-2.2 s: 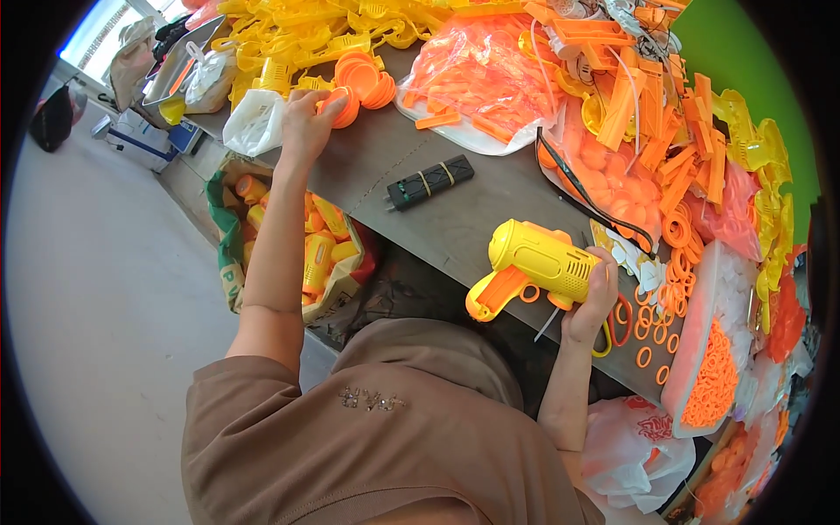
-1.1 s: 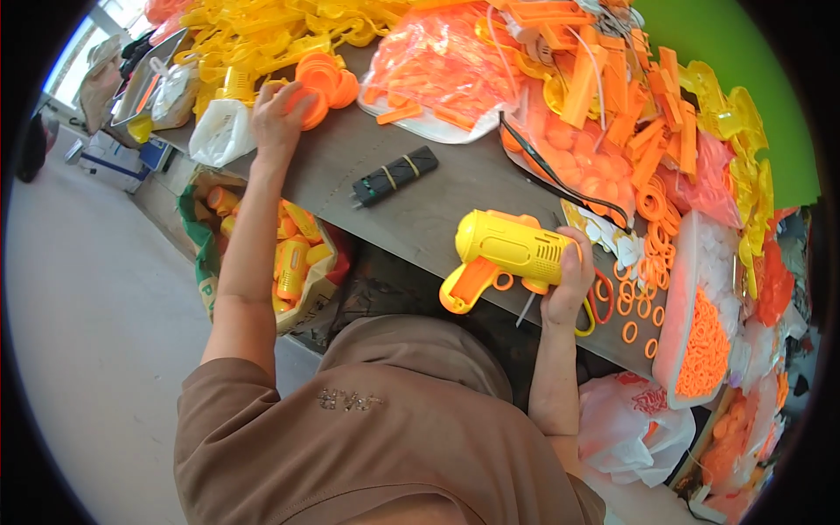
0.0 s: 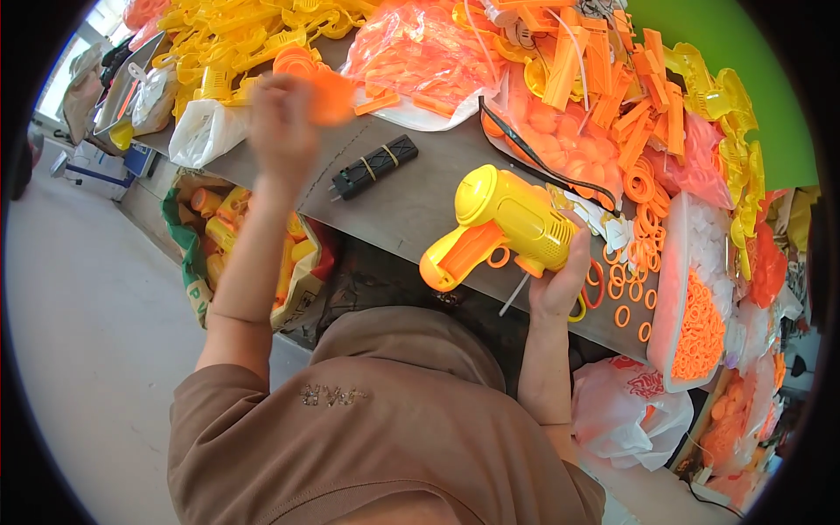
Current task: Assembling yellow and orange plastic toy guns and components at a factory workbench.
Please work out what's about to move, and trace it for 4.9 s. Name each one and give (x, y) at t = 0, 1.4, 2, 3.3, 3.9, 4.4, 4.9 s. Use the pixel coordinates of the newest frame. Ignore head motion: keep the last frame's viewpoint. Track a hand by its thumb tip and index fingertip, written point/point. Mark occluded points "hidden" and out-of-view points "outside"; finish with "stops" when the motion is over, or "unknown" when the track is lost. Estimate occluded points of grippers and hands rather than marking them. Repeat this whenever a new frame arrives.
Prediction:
yellow and orange toy bubble gun: (509, 222) (446, 375) (486, 236) (495, 216) (489, 212) (480, 212) (472, 212)
orange dome cap: (328, 98) (382, 357) (436, 217) (447, 203) (439, 197) (429, 193) hidden
left hand: (306, 91)/(300, 86) (448, 288)/(480, 320) (460, 248)/(467, 194) (474, 228)/(464, 170) (463, 223)/(458, 173) (447, 222)/(448, 171) (446, 222)/(436, 170)
right hand: (585, 233)/(562, 213) (502, 420)/(504, 385) (549, 223)/(552, 226) (573, 207)/(575, 201) (722, 233)/(722, 227) (747, 319)/(746, 314) (745, 273)/(742, 272)

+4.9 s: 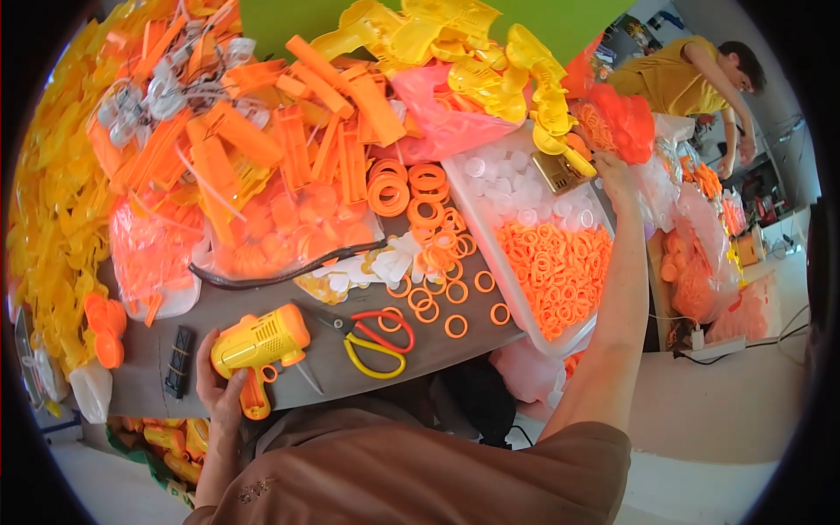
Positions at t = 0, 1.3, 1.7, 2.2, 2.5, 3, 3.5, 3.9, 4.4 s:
left hand: (244, 371)/(215, 332) (244, 359)/(216, 325) (239, 361)/(212, 328) (233, 370)/(204, 337) (233, 371)/(205, 339) (232, 374)/(205, 342) stops
right hand: (596, 157)/(592, 157) (661, 209)/(668, 187) (670, 201)/(672, 172) (657, 173)/(655, 142) (654, 165)/(652, 137) (656, 156)/(661, 135) (659, 156)/(665, 137) (662, 151)/(673, 139) (663, 149)/(672, 140)

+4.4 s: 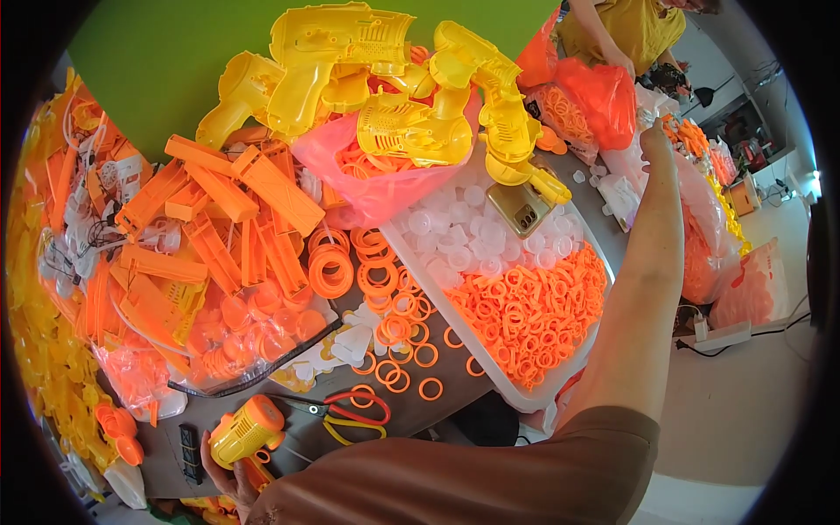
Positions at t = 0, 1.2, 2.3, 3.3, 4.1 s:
clear plastic bag of orange oval rings: (654, 110) (654, 110) (654, 110) (591, 92) (568, 98)
right hand: (650, 133)/(658, 119) (641, 135)/(646, 116) (674, 108)/(709, 141) (632, 76)/(635, 80) (588, 98)/(592, 88)

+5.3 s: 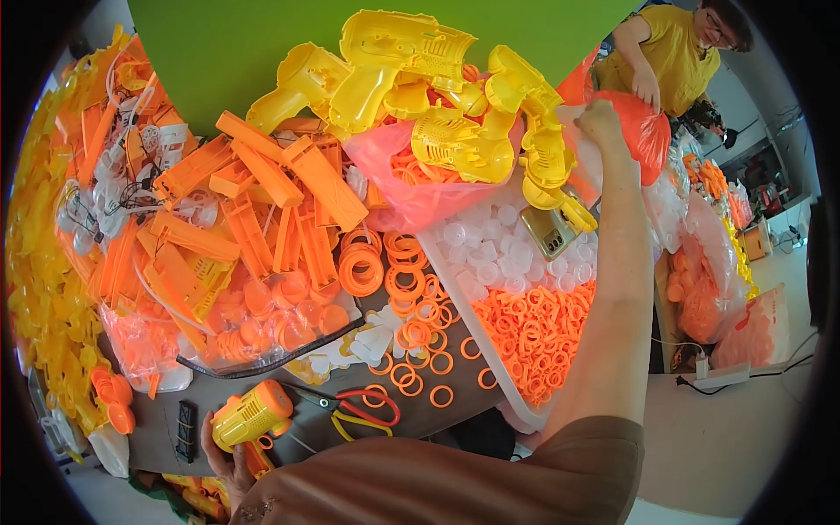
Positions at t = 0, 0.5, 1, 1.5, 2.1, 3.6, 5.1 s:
clear plastic bag of orange oval rings: (584, 157) (594, 155) (601, 156) (612, 151) (593, 152) (597, 160) (594, 180)
left hand: (236, 443)/(208, 416) (238, 444)/(205, 416) (237, 444)/(206, 418) (237, 440)/(207, 413) (247, 447)/(216, 422) (241, 446)/(211, 418) (252, 428)/(217, 408)
right hand: (577, 113)/(586, 112) (587, 107)/(581, 104) (579, 133)/(599, 128) (594, 118)/(591, 110) (563, 133)/(554, 132) (582, 142)/(571, 137) (260, 314)/(248, 269)

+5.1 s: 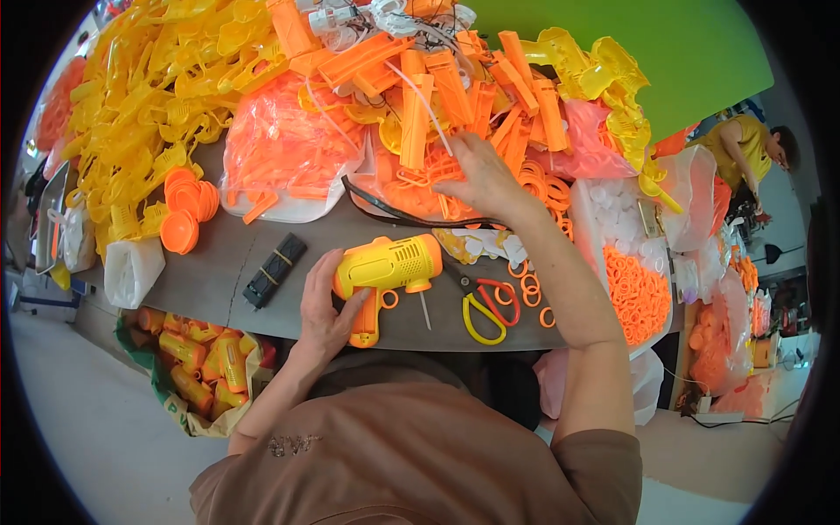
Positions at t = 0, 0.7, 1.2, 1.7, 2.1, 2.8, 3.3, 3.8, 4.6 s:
yellow and orange toy bubble gun: (386, 268) (401, 274) (402, 273) (401, 273) (392, 276) (393, 280) (400, 279) stops
orange oval trim ring: hidden hidden hidden (479, 168) (388, 273) stops
Bubble logo sticker: hidden hidden hidden hidden hidden hidden (520, 247) (519, 252) (424, 332)
left hand: (362, 292)/(340, 254) (380, 294)/(360, 254) (379, 293)/(358, 249) (376, 292)/(358, 250) (380, 294)/(361, 252) (365, 281)/(355, 250) (370, 299)/(359, 249) (363, 299)/(339, 249) (410, 317)/(410, 328)
right hand: (442, 183)/(447, 144) (447, 211)/(464, 210) (474, 192)/(475, 185) (480, 180)/(473, 176) (396, 264)/(396, 261) (444, 259)/(445, 248) (531, 258)/(529, 244) (528, 262)/(529, 254) (432, 330)/(429, 331)

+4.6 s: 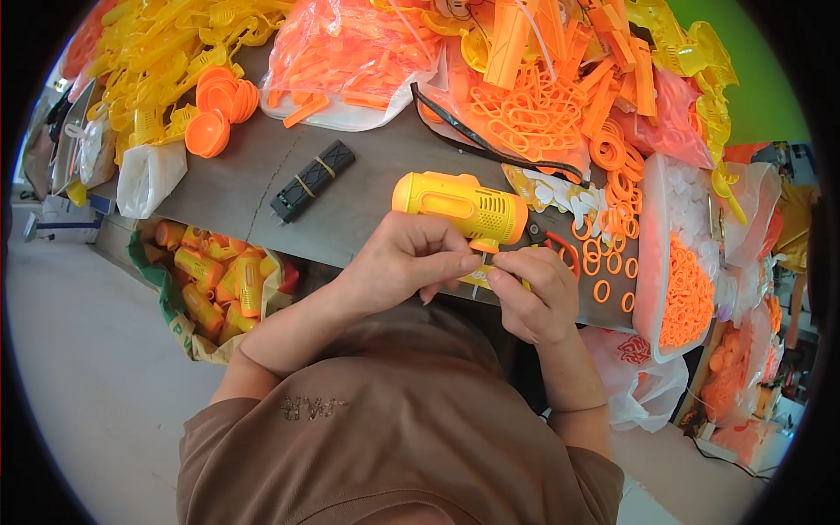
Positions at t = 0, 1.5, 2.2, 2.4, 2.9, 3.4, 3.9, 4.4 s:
yellow and orange toy bubble gun: (459, 210) (446, 211) (446, 206) (448, 205) (451, 207) (460, 213) (459, 203) (513, 212)
Bubble logo sticker: (483, 277) (452, 206) (451, 204) (452, 205) (449, 202) (448, 202) (447, 195) hidden
left hand: (471, 256)/(466, 269) (410, 228)/(429, 198) (411, 231)/(432, 204) (409, 231)/(432, 205) (420, 232)/(430, 180) (428, 227)/(435, 171) (429, 218)/(434, 158) (471, 273)/(494, 240)
right hand: (489, 277)/(492, 276) (463, 218)/(476, 166) (466, 226)/(478, 188) (464, 239)/(477, 195) (458, 246)/(480, 195) (567, 276)/(579, 251) (567, 276)/(578, 257) (716, 348)/(726, 332)

